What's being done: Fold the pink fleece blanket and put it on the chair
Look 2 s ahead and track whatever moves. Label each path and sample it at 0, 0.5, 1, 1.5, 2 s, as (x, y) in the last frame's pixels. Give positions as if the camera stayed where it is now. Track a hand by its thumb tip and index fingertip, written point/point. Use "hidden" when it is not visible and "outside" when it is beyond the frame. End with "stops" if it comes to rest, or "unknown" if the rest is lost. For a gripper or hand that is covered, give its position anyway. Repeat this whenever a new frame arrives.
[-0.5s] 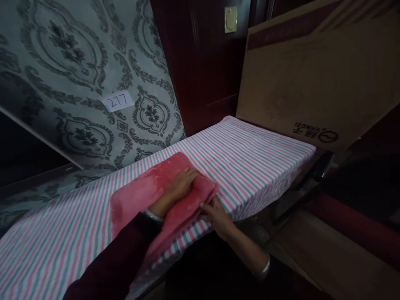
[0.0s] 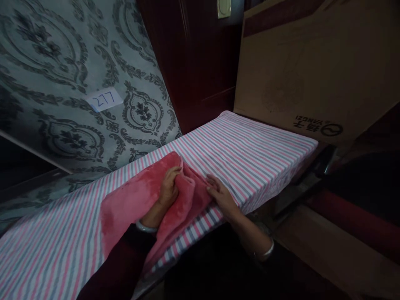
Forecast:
left hand: (179, 178)/(182, 174) (184, 182)/(195, 173) (189, 180)/(197, 180) (182, 186)/(191, 179) (182, 185)/(192, 179)
right hand: (205, 188)/(206, 176) (197, 182)/(194, 177) (203, 178)/(197, 178) (197, 172)/(192, 168) (192, 173)/(189, 169)

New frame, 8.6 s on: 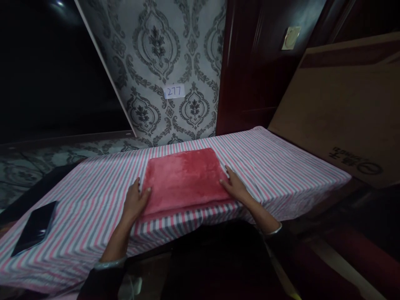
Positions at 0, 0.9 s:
left hand: (152, 187)/(142, 177) (172, 196)/(169, 183)
right hand: (218, 180)/(220, 165) (212, 182)/(213, 170)

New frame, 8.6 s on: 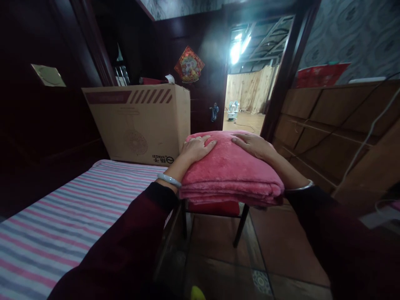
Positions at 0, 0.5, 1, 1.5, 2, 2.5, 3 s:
left hand: (215, 141)/(209, 137) (214, 137)/(209, 133) (217, 146)/(213, 137) (218, 147)/(214, 139) (208, 148)/(206, 136) (196, 152)/(196, 138) (183, 158)/(185, 145)
right hand: (231, 138)/(228, 136) (229, 137)/(231, 130) (214, 138)/(214, 135) (226, 139)/(223, 137) (234, 134)/(234, 132) (238, 132)/(238, 127) (241, 132)/(241, 125)

